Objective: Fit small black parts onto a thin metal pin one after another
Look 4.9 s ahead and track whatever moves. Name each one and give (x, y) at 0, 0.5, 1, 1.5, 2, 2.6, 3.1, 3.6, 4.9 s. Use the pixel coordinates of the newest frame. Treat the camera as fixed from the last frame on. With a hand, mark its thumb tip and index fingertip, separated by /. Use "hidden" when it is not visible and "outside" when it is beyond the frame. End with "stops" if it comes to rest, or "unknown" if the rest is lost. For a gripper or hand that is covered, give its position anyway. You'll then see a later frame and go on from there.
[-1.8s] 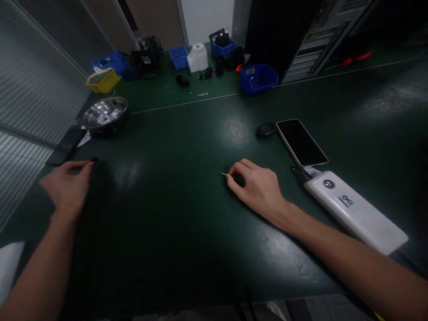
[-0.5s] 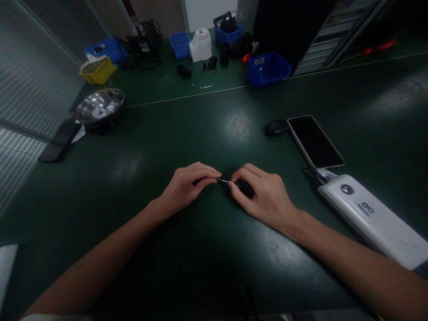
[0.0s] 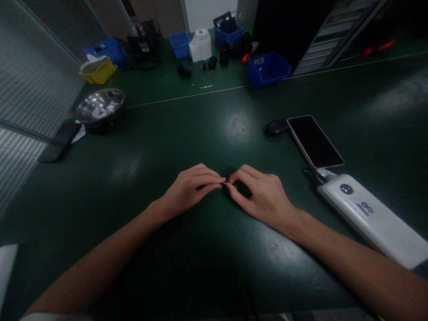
black-handled metal pin tool: (237, 186) (242, 180) (244, 179) (244, 180) (244, 180) (244, 180) (244, 180) (244, 179) (239, 187)
small black part: (223, 183) (224, 176) (228, 179) (106, 159) hidden hidden hidden hidden hidden
small black part: hidden hidden hidden hidden hidden (76, 169) (76, 170) (182, 168) (224, 182)
left hand: (219, 188)/(227, 182) (212, 182)/(230, 170) (226, 185)/(234, 177) (107, 163)/(107, 156) unknown
right hand: (231, 185)/(231, 184) (236, 177)/(239, 178) (238, 177)/(241, 176) (237, 177)/(241, 178) (236, 177)/(240, 178) (236, 177)/(240, 178) (237, 177)/(240, 178) (237, 177)/(240, 178) (231, 185)/(232, 184)

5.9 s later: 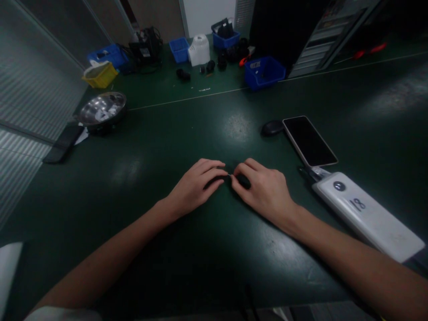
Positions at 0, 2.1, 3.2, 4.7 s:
small black part: hidden (88, 168) (215, 180) (222, 181)
left hand: (221, 183)/(229, 176) (96, 169)/(94, 166) (210, 183)/(216, 180) (216, 188)/(224, 180)
right hand: (233, 178)/(236, 177) (233, 176)/(236, 177) (228, 183)/(229, 182) (232, 180)/(235, 179)

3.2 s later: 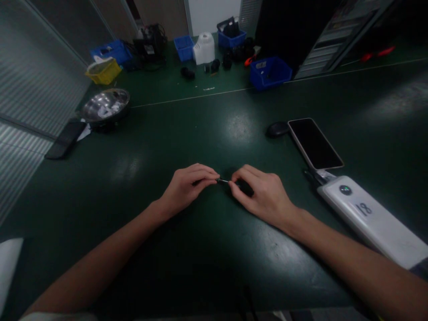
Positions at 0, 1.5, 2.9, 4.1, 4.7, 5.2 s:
small black part: hidden hidden hidden (73, 171) (155, 161) (215, 178)

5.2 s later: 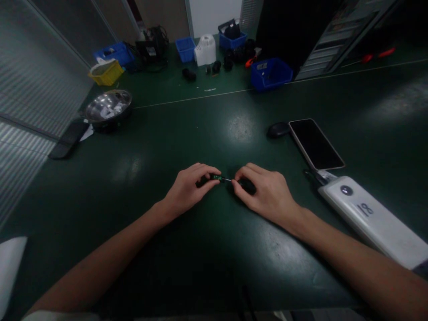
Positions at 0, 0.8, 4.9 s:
small black part: (217, 177) (225, 181) hidden
left hand: (217, 183)/(220, 176) (218, 186)/(228, 178) (83, 172)/(77, 168)

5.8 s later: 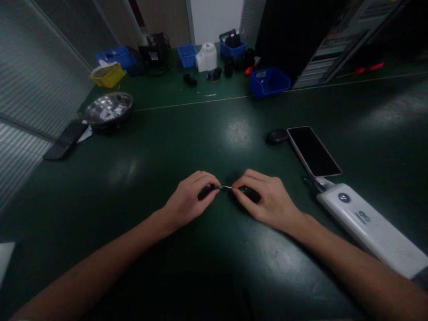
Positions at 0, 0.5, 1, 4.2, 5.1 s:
small black part: (217, 187) (220, 189) (224, 192) (69, 173) hidden
left hand: (217, 192)/(221, 188) (216, 192)/(225, 186) (221, 197)/(230, 189) (66, 175)/(61, 172) (75, 172)/(66, 171)

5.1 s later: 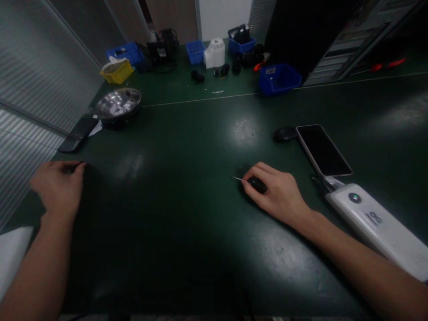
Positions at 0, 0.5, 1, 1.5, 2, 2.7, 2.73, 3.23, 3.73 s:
black-handled metal pin tool: (253, 183) (253, 183) (253, 184) (253, 186) (250, 191) (249, 194) (249, 194) (249, 193) (251, 186)
small black part: hidden (83, 163) (143, 171) (227, 182) (226, 185) (227, 187) (227, 187) (230, 187) (231, 182)
right hand: (246, 182)/(246, 183) (246, 182)/(246, 183) (245, 182)/(246, 183) (245, 186)/(246, 185) (243, 191)/(244, 190) (241, 193)/(240, 193) (241, 193)/(240, 193) (241, 192)/(240, 191) (244, 185)/(245, 186)

